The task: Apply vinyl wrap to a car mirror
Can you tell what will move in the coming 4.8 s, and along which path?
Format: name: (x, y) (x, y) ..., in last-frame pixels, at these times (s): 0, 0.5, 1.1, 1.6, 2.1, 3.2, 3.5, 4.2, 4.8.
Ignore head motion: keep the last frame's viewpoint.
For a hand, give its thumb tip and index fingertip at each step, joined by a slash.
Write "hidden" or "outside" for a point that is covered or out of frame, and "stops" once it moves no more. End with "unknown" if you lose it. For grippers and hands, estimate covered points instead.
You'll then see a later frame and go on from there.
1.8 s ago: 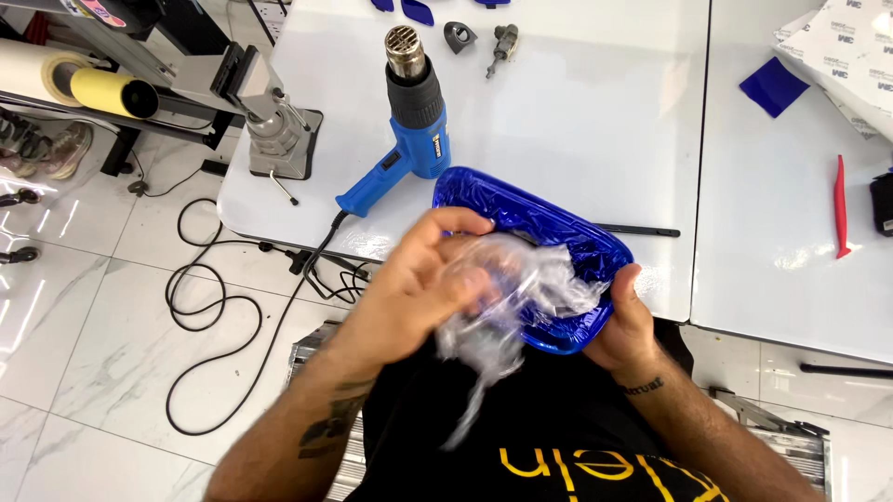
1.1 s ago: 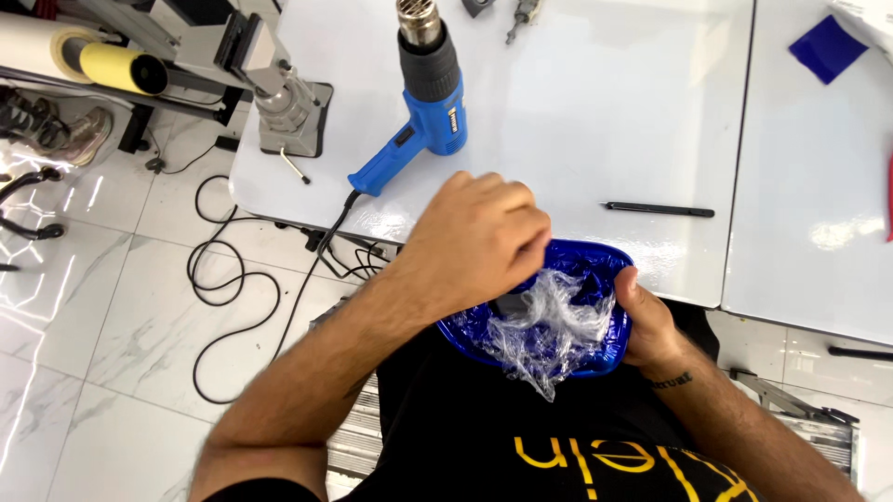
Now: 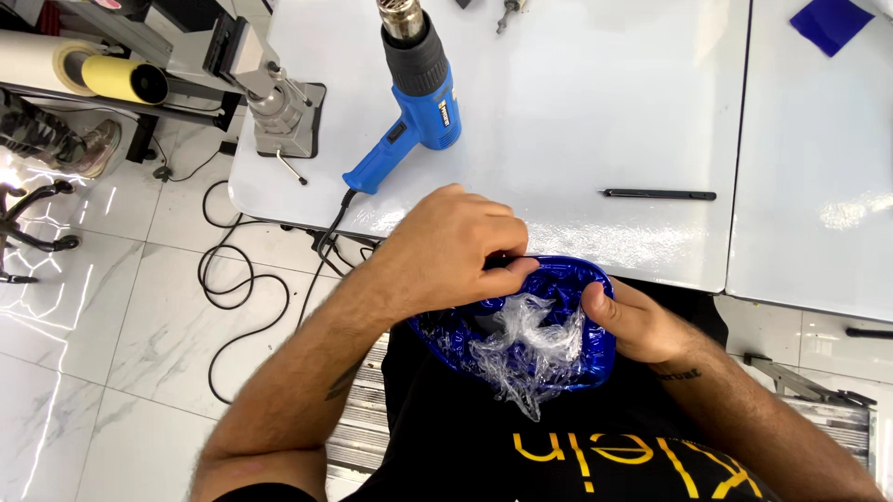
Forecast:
blue vinyl-wrapped mirror cover with crumpled clear film: (516, 323) (535, 274) (530, 288) (541, 304) (543, 304) (543, 324) (534, 316) (538, 320) (534, 333)
left hand: (527, 262)/(519, 262) (392, 248)/(445, 234) (424, 213)/(446, 200) (421, 258)/(457, 247) (420, 248)/(451, 245) (425, 268)/(430, 264) (405, 267)/(430, 260) (428, 268)/(420, 269) (423, 298)/(440, 291)
right hand: (583, 283)/(527, 314) (673, 237)/(559, 242) (651, 256)/(561, 254) (657, 259)/(577, 264) (658, 259)/(578, 257) (624, 300)/(558, 332) (601, 287)/(536, 311) (622, 284)/(540, 285) (635, 277)/(546, 283)

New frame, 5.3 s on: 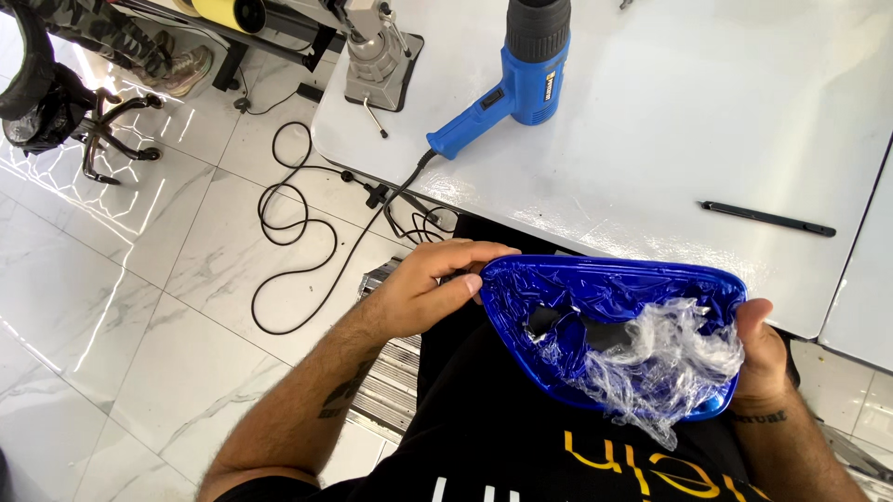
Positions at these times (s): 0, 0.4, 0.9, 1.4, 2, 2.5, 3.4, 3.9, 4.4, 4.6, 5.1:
blue vinyl-wrapped mirror cover with crumpled clear film: (611, 332) (616, 306) (561, 267) (615, 270) (586, 260) (579, 254) (571, 249) (582, 253) (581, 272) (581, 280) (585, 284)
left hand: (480, 278)/(514, 249) (494, 304)/(515, 212) (513, 258)/(516, 203) (587, 313)/(622, 218) (578, 288)/(611, 180) (570, 267)/(591, 176) (557, 233)/(572, 137) (540, 250)/(572, 179) (573, 184)/(584, 170) (567, 186)/(565, 186) (581, 189)/(585, 190)
right hand: (763, 303)/(659, 290) (720, 316)/(642, 299) (652, 324)/(608, 274) (697, 183)/(658, 163) (657, 161)/(642, 169) (624, 193)/(649, 167) (615, 212)/(606, 205) (651, 225)/(662, 181) (633, 233)/(599, 196) (620, 248)/(591, 202) (629, 251)/(596, 212)

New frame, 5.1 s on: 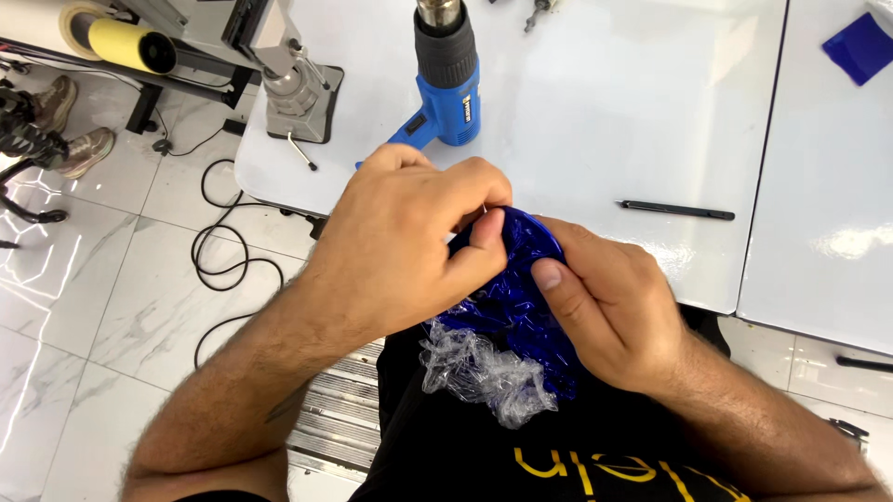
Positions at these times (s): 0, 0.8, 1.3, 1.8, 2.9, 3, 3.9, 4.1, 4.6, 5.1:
blue vinyl-wrapped mirror cover with crumpled clear film: (509, 304) (513, 289) (507, 285) (481, 291) outside outside outside outside outside outside
left hand: (492, 214)/(495, 215) (495, 186)/(481, 198) (503, 183)/(484, 192) (470, 189)/(475, 200) (466, 254)/(471, 257) (471, 294)/(477, 293) stops
right hand: (544, 267)/(513, 232) (542, 245)/(508, 222) (540, 235)/(502, 222) (514, 269)/(527, 296) outside outside outside outside outside outside

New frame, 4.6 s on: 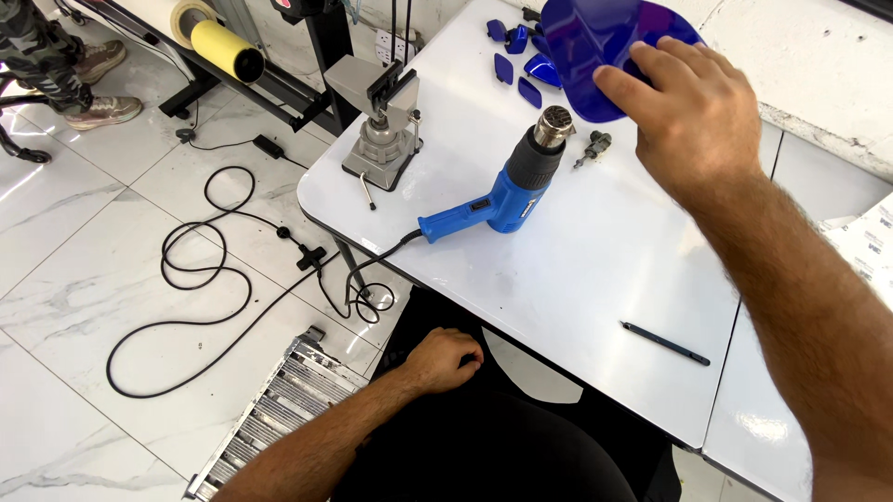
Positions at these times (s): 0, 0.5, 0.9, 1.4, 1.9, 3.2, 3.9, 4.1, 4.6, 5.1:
blue vinyl-wrapped mirror cover with crumpled clear film: (614, 53) (636, 116) (647, 147) (602, 165) (527, 111) (648, 71) (733, 205) (751, 216) (735, 225) (729, 234)
left hand: (478, 365)/(480, 366) (477, 365)/(481, 365) (477, 365)/(480, 365) (477, 365)/(481, 366) (477, 364)/(481, 364) (478, 365)/(482, 366) (608, 283)/(634, 249) (615, 283)/(629, 269) (622, 285)/(604, 283) (609, 284)/(610, 287)
right hand: (654, 86)/(606, 74) (688, 149)/(633, 143) (725, 179)/(664, 174) (710, 206)/(636, 187) (607, 143)/(569, 129) (686, 141)/(740, 96) (798, 305)/(819, 256) (793, 315)/(834, 266) (783, 327)/(827, 278) (780, 332)/(825, 285)

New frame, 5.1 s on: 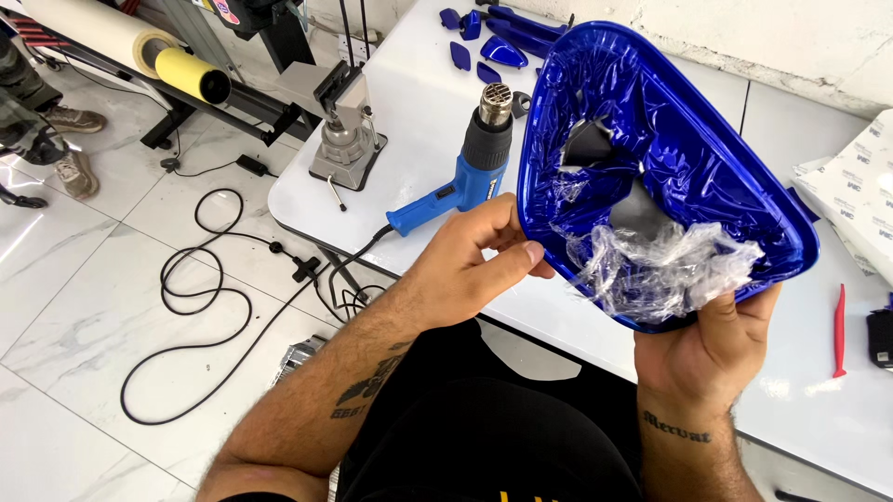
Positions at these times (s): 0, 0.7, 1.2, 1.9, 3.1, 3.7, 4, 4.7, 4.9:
blue vinyl-wrapped mirror cover with crumpled clear film: (653, 184) (644, 184) (654, 184) (641, 191) (634, 208) (627, 200) (622, 200) (616, 201) (608, 209)
left hand: (540, 248)/(543, 250) (541, 253)/(530, 245) (566, 261)/(551, 242) (522, 227)/(526, 247) (510, 242)/(518, 255) (542, 268)/(542, 235) (542, 268)/(537, 252) (589, 303)/(584, 311) (598, 301)/(608, 294)
right hand: (718, 275)/(761, 223) (696, 280)/(748, 230) (706, 271)/(752, 226) (698, 279)/(745, 232) (700, 287)/(739, 239) (684, 280)/(724, 236) (679, 277)/(712, 233) (678, 249)/(690, 232) (672, 247)/(680, 233)

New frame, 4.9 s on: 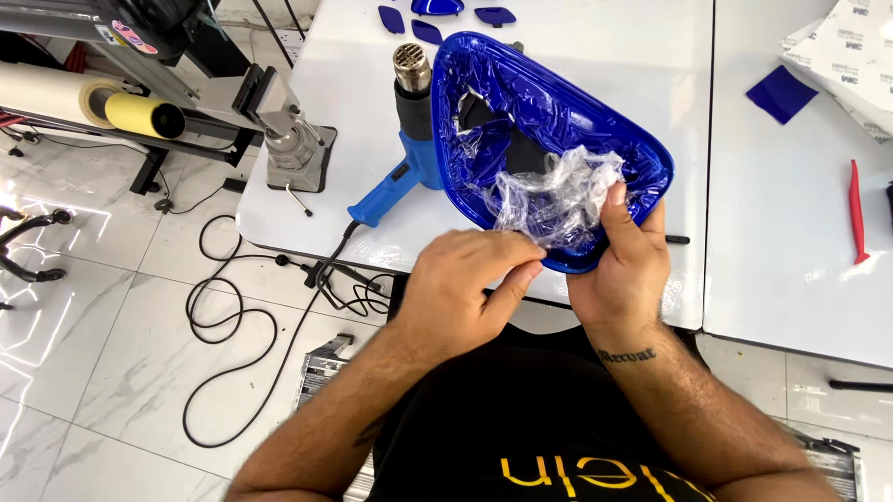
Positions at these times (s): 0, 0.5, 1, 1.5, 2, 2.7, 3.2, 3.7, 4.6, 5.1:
blue vinyl-wrapped mirror cover with crumpled clear film: (547, 156) (525, 181) (502, 282) (502, 301) (508, 317) (504, 309) (483, 307) (484, 305) (469, 311) (469, 312)
slim black craft knife: (675, 240) (675, 240) (675, 240) (675, 240) (675, 240) (675, 240) (612, 230) (554, 231) (443, 233) (455, 237)
left hand: (543, 263)/(551, 254) (539, 256)/(527, 256) (537, 261)/(506, 193) (501, 262)/(480, 265) (521, 294)/(498, 275) (505, 275)/(510, 257) (468, 253)/(484, 250) (482, 260)/(489, 242) (475, 262)/(483, 244) (476, 263)/(481, 248)
right hand: (622, 182)/(629, 163) (633, 186)/(589, 163) (615, 208)/(539, 226) (603, 286)/(570, 245) (592, 288)/(569, 276) (581, 257)/(564, 251) (630, 239)/(634, 233) (596, 263)/(579, 239) (533, 247)/(526, 236) (539, 251)/(531, 242)

